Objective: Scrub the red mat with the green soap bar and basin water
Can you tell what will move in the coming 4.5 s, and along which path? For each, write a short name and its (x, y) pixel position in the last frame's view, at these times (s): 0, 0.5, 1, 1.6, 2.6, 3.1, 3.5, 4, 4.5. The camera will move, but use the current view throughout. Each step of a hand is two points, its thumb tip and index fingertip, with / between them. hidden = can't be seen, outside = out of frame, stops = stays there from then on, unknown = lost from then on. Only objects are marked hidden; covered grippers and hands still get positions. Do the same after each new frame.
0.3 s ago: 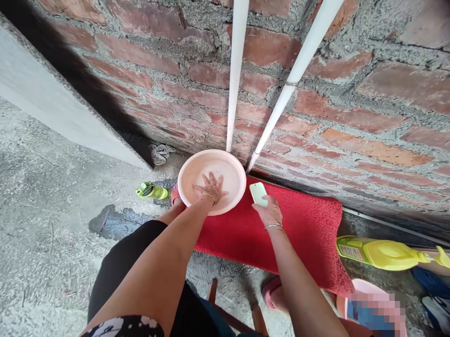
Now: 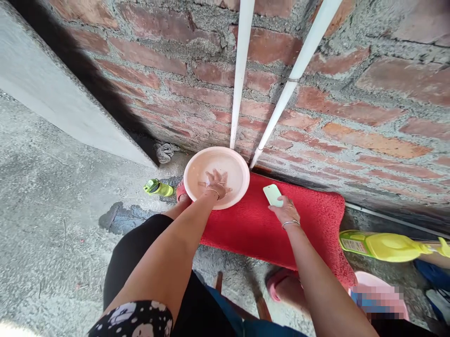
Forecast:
pale green soap bar: (274, 196) (290, 227) (292, 234) (281, 239) (285, 240) (260, 222) (323, 247) (270, 217) (300, 224)
round pale pink water basin: (217, 177) (217, 178) (216, 180) (214, 202) (214, 213) stops
left hand: (229, 189)/(225, 174) (225, 211)/(224, 200) (214, 211)/(218, 204) (212, 234)/(216, 227) (221, 222)/(221, 209) (220, 229)/(223, 201) (222, 227)/(224, 202) stops
right hand: (269, 205)/(276, 199) (284, 238)/(290, 233) (286, 248)/(292, 241) (277, 254)/(283, 244) (282, 253)/(286, 246) (260, 236)/(264, 226) (305, 247)/(314, 247) (268, 230)/(273, 220) (291, 231)/(299, 229)

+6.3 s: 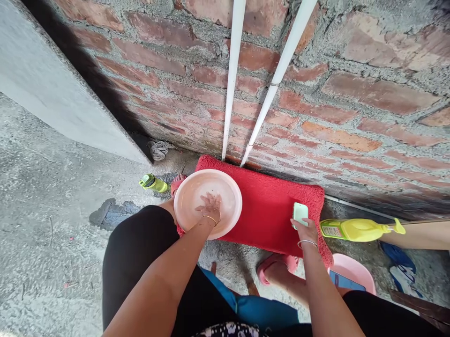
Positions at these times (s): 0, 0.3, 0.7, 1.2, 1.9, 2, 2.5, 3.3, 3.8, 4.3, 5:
pale green soap bar: hidden (293, 208) (248, 188) (305, 215) (250, 179) (263, 180) (301, 195) (283, 181) (301, 199) (250, 187) (303, 212)

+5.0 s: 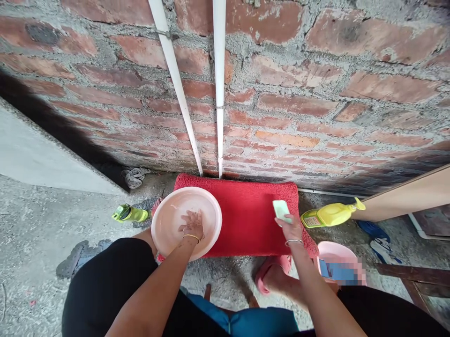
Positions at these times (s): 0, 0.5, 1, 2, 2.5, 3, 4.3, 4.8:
pale green soap bar: (281, 211) (248, 215) (289, 230) (272, 250) (244, 241) (308, 249) (264, 226) (250, 218)
right hand: (276, 217)/(283, 217) (249, 227)/(251, 219) (283, 238)/(289, 240) (283, 267)/(278, 254) (248, 257)/(249, 246) (295, 253)/(302, 253) (261, 238)/(266, 232) (252, 233)/(254, 224)

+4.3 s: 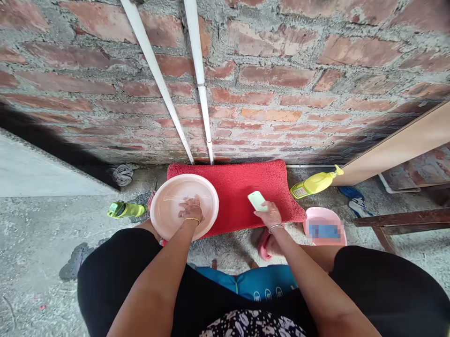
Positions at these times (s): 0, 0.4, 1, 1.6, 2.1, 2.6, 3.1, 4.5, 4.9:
pale green soap bar: (257, 201) (245, 197) (255, 197) (266, 197) (248, 189) (250, 185) (242, 176) (251, 209) (254, 214)
right hand: (256, 212)/(260, 206) (248, 210)/(249, 201) unknown

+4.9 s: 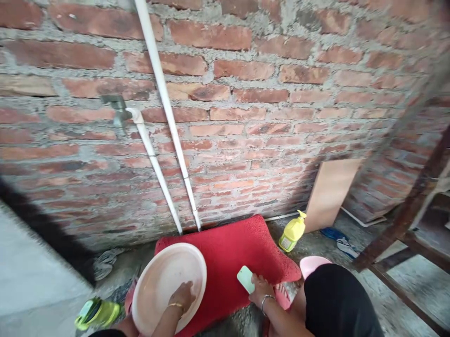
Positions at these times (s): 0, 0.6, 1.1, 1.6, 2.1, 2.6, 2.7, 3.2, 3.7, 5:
pale green soap bar: (247, 279) (225, 289) (279, 273) (249, 272) (259, 274) (279, 265) (264, 267) (286, 266) (271, 258) (282, 262)
left hand: (190, 299)/(197, 285) (190, 296)/(190, 283) (193, 290)/(194, 281) (191, 291)/(191, 283) (196, 285)/(196, 277) (195, 286)/(196, 278) (192, 288)/(193, 280) (192, 289)/(192, 280) (189, 289)/(189, 281) (192, 286)/(194, 277)
right hand: (253, 301)/(246, 283) (232, 308)/(228, 293) (278, 285)/(280, 280) (256, 287)/(254, 273) (264, 292)/(263, 280) (273, 278)/(275, 274) (266, 282)/(267, 273) (281, 275)/(285, 271) (273, 271)/(274, 264) (278, 270)/(279, 270)

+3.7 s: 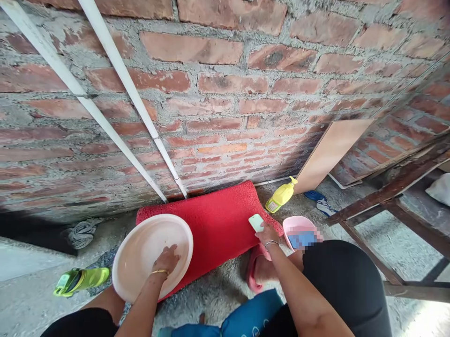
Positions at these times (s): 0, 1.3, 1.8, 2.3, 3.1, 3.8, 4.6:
pale green soap bar: (257, 224) (268, 227) (235, 230) (201, 234) (208, 232) (215, 230) (260, 211)
left hand: (176, 256)/(175, 248) (178, 255)/(180, 245) (176, 267)/(178, 252) (176, 266)/(179, 250) (176, 269)/(180, 256) (168, 262)/(168, 245) (175, 260)/(169, 239)

